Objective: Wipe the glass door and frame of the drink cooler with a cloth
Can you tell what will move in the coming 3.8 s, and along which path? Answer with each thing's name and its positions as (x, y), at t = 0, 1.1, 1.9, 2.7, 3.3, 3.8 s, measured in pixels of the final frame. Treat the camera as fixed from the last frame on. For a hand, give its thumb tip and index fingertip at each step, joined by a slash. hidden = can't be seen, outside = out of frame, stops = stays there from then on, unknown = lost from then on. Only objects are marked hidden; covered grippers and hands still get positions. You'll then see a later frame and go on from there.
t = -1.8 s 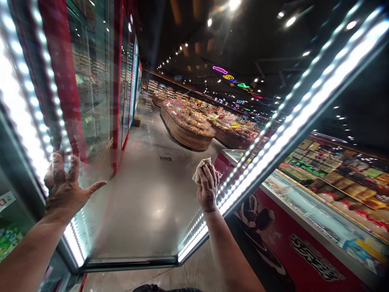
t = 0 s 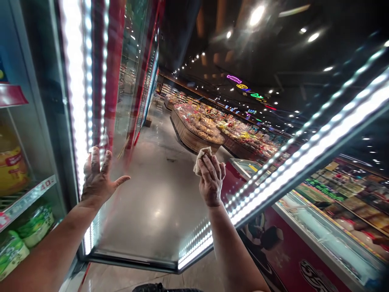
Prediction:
beige cleaning cloth: (204, 160) (182, 163) (176, 153) (181, 146) (159, 156) (148, 154)
right hand: (201, 171)/(196, 160) (187, 172)/(176, 163) (181, 166)/(172, 154) (180, 161)/(171, 148) (163, 168)/(152, 158) (155, 164)/(141, 153)

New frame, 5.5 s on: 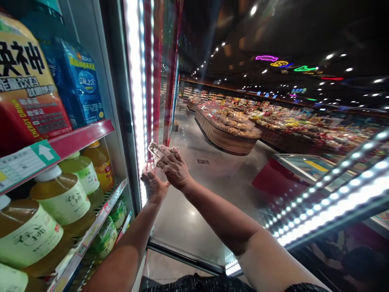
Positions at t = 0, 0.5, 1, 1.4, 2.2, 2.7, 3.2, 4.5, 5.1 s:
beige cleaning cloth: (160, 153) (153, 159) (156, 163) (166, 163) (181, 169) (189, 170) (204, 171) (227, 175) (239, 179)
right hand: (160, 162)/(150, 156) (151, 168)/(145, 163) (157, 171)/(150, 165) (167, 173)/(159, 166) (185, 180)/(178, 170) (192, 182)/(186, 172) (206, 183)/(199, 174) (230, 187)/(223, 178) (242, 190)/(235, 181)

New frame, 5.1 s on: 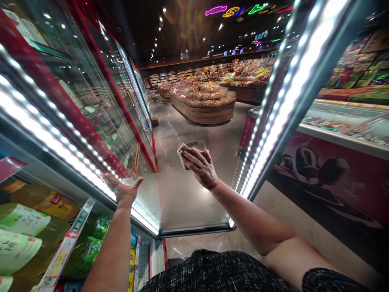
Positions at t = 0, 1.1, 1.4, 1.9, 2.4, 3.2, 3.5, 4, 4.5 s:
beige cleaning cloth: (185, 155) (200, 152) (207, 144) (216, 141) (226, 138) (234, 130) (244, 124) (253, 126) (245, 141)
left hand: (143, 176)/(111, 171) (149, 173)/(118, 171) (149, 173)/(113, 170) (150, 171)/(115, 170) (150, 170)/(116, 169) (150, 171)/(114, 170) (151, 171)/(115, 168) stops
right hand: (192, 163)/(181, 159) (204, 157)/(194, 152) (209, 154)/(201, 147) (217, 150)/(211, 140) (225, 145)/(222, 135) (236, 138)/(230, 129) (244, 130)/(240, 122) (254, 133)/(254, 122) (248, 147)/(247, 137)

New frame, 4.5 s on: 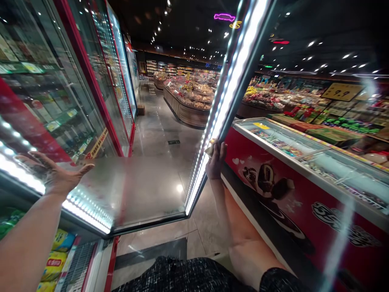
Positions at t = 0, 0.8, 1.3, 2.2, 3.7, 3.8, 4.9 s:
beige cleaning cloth: (211, 148) (205, 153) (205, 155) (195, 153) (170, 151) (170, 151) (156, 157)
left hand: (97, 164)/(44, 152) (94, 167)/(46, 154) (90, 174)/(50, 159) (91, 178)/(55, 166) (91, 179)/(59, 165) stops
right hand: (212, 155)/(213, 145) (207, 158)/(204, 149) (201, 162)/(202, 150) (193, 156)/(202, 146) (171, 160)/(173, 145) (170, 159)/(172, 144) (158, 164)/(150, 155)

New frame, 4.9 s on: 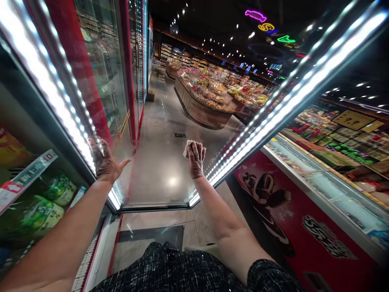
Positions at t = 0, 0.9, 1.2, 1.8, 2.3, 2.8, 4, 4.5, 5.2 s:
beige cleaning cloth: (191, 149) (172, 143) (167, 143) (159, 143) (149, 136) (137, 137) (103, 139) (97, 137) (108, 155)
left hand: (132, 158)/(105, 141) (134, 156)/(103, 140) (136, 155)/(100, 140) (135, 155)/(101, 141) (131, 158)/(107, 143) (130, 159)/(108, 143) (117, 160)/(100, 151) unknown
right hand: (192, 156)/(186, 146) (174, 150)/(164, 141) (170, 150)/(160, 141) (161, 151)/(151, 141) (151, 147)/(140, 135) (138, 147)/(129, 136) (105, 149)/(94, 136) (99, 151)/(87, 138) (112, 160)/(100, 154)

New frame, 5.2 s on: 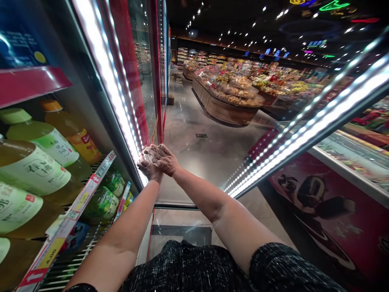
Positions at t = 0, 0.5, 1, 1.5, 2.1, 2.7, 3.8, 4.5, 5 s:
beige cleaning cloth: (150, 155) (160, 148) (173, 147) (182, 151) (192, 152) (201, 153) (217, 158) (227, 158) (236, 159)
left hand: (154, 160)/(141, 155) (163, 160)/(140, 153) (165, 159)/(142, 152) (171, 160)/(144, 151) (172, 159)/(144, 152) (173, 160)/(149, 151) (176, 160)/(148, 152) stops
right hand: (153, 159)/(144, 154) (164, 156)/(154, 148) (177, 155)/(168, 146) (186, 157)/(176, 150) (196, 158)/(187, 150) (203, 159)/(195, 152) (219, 163)/(211, 157) (230, 164)/(222, 156) (237, 165)/(230, 156)

